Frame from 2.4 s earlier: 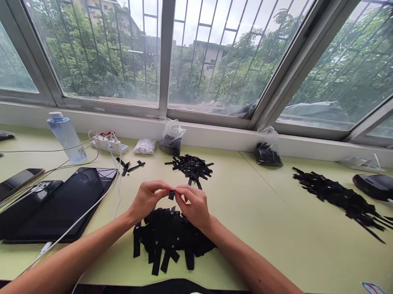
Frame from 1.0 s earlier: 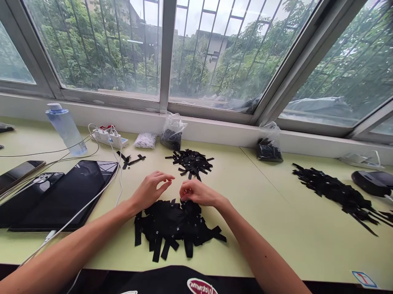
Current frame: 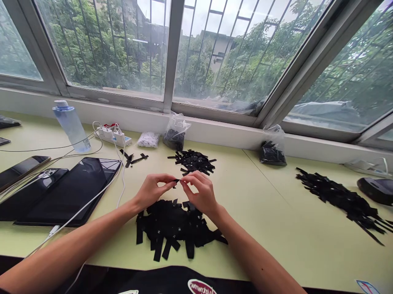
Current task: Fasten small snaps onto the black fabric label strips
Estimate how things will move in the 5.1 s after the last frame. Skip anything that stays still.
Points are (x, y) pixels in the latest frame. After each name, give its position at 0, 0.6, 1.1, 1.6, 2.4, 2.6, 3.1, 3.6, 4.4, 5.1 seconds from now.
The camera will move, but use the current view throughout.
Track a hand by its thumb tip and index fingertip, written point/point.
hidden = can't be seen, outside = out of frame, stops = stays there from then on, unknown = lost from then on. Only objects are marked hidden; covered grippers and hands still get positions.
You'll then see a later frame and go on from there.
black fabric label strip: (176, 182) (174, 175) (178, 181) (175, 180) (174, 178) (175, 179) (175, 180) (171, 192) (163, 191) (173, 175)
left hand: (177, 184)/(179, 182) (174, 180)/(175, 179) (175, 182)/(181, 179) (175, 183)/(179, 181) (175, 184)/(174, 188) (176, 185)/(174, 189) (177, 186)/(176, 188) (170, 183)/(172, 184) (168, 178)/(172, 177) (176, 178)/(176, 178)
right hand: (182, 182)/(181, 181) (183, 183)/(179, 184) (182, 182)/(177, 181) (179, 185)/(175, 183) (176, 187)/(175, 192) (176, 188)/(176, 193) (177, 186)/(177, 191) (182, 185)/(183, 187) (166, 196)/(169, 195) (176, 177)/(174, 180)

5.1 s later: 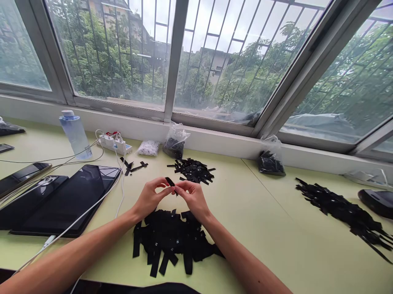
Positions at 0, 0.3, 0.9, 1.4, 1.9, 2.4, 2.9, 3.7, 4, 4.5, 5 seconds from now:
black fabric label strip: (171, 185) (170, 183) (169, 186) (172, 188) (173, 190) (174, 189) (178, 185) (175, 192) stops
right hand: (175, 186)/(172, 189) (177, 188)/(176, 189) (179, 189)/(177, 191) (177, 187)/(176, 189) (176, 188)/(177, 186) (180, 185)/(179, 186) (183, 185)/(181, 184) (181, 191)/(175, 192) (181, 197)/(172, 197) (182, 195)/(176, 194) (180, 194)/(176, 191)

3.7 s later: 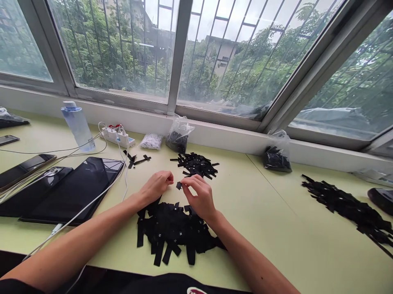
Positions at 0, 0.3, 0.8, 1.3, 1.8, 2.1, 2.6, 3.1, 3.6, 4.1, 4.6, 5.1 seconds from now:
black fabric label strip: (179, 185) (177, 190) (179, 189) (179, 188) (181, 185) (206, 167) hidden hidden hidden hidden hidden hidden
black fabric label strip: hidden hidden hidden hidden hidden hidden (189, 207) (188, 206) (188, 197) (182, 188) (182, 188) (180, 184)
left hand: (174, 182)/(175, 184) (180, 181)/(179, 182) (180, 183)/(181, 185) (179, 184)/(181, 185) (179, 182)/(181, 181) (175, 181)/(179, 178) (176, 185)/(180, 185) (176, 186)/(181, 184) (183, 194)/(185, 194) (178, 186)/(178, 189) (178, 185)/(179, 188) (176, 185)/(178, 185)
right hand: (185, 185)/(179, 186) (184, 191)/(176, 191) (186, 189)/(180, 188) (184, 188)/(181, 185) (188, 185)/(183, 183) (207, 172)/(203, 165) (193, 204)/(192, 202) (189, 206)/(191, 207) (188, 194)/(190, 196) (185, 192)/(184, 193) (183, 193)/(184, 199) (184, 188)/(183, 190)

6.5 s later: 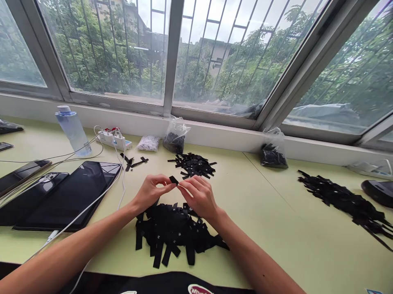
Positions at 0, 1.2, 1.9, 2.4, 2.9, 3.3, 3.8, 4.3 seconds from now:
black fabric label strip: (174, 180) (175, 181) (178, 183) (176, 187) (174, 190) (172, 191) (171, 192) (174, 186)
left hand: (176, 184)/(174, 190) (175, 181)/(175, 187) (175, 184)/(179, 186) (176, 189)/(176, 195) (173, 191)/(178, 195) (170, 194)/(175, 196) (171, 195)/(169, 200) (171, 185)/(171, 190)
right hand: (180, 188)/(179, 188) (182, 186)/(178, 184) (183, 186)/(179, 185) (181, 189)/(176, 188) (180, 191)/(175, 188) (178, 193)/(173, 191) (175, 196)/(173, 197) (181, 184)/(176, 183)

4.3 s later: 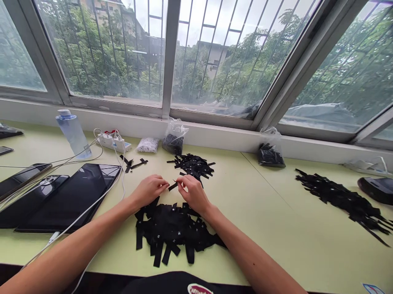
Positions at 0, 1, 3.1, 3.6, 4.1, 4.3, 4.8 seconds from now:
black fabric label strip: (173, 186) (172, 191) (170, 181) (163, 178) (163, 178) (164, 178) (166, 180)
left hand: (170, 185)/(170, 190) (169, 185)/(171, 187) (169, 178)/(170, 175) (166, 175)/(165, 173) (165, 174)/(164, 174) (166, 174)/(165, 175) (166, 176)/(166, 178)
right hand: (180, 184)/(175, 184) (176, 192)/(175, 189) unknown

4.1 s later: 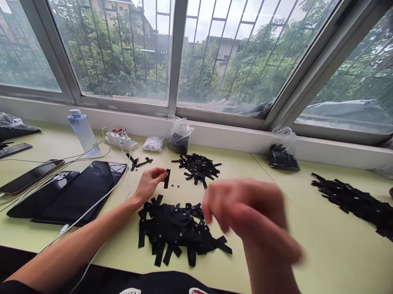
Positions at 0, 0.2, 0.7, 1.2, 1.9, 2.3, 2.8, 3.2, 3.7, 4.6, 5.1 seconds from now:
black fabric label strip: (167, 178) (169, 178) (170, 180) (173, 180) (175, 179) (175, 184) (177, 181) (182, 179) (176, 185) stops
left hand: (169, 174)/(168, 173) (170, 174)/(169, 175) (170, 176)/(170, 178) (173, 179)/(174, 181) (175, 182)/(177, 183) (175, 184)/(177, 183) (173, 180)/(175, 181) (172, 185)/(174, 186) (172, 187)/(172, 189) (175, 182)/(176, 185) (175, 183)/(177, 184)
right hand: (200, 198)/(203, 214) (180, 183)/(180, 185) (183, 185)/(181, 188) (178, 182)/(175, 182) (179, 184)/(177, 186) (177, 183)/(176, 182) (182, 181)/(180, 183) (186, 179)/(185, 181) (181, 184)/(179, 187) (178, 189)/(174, 190) (180, 187)/(175, 187)

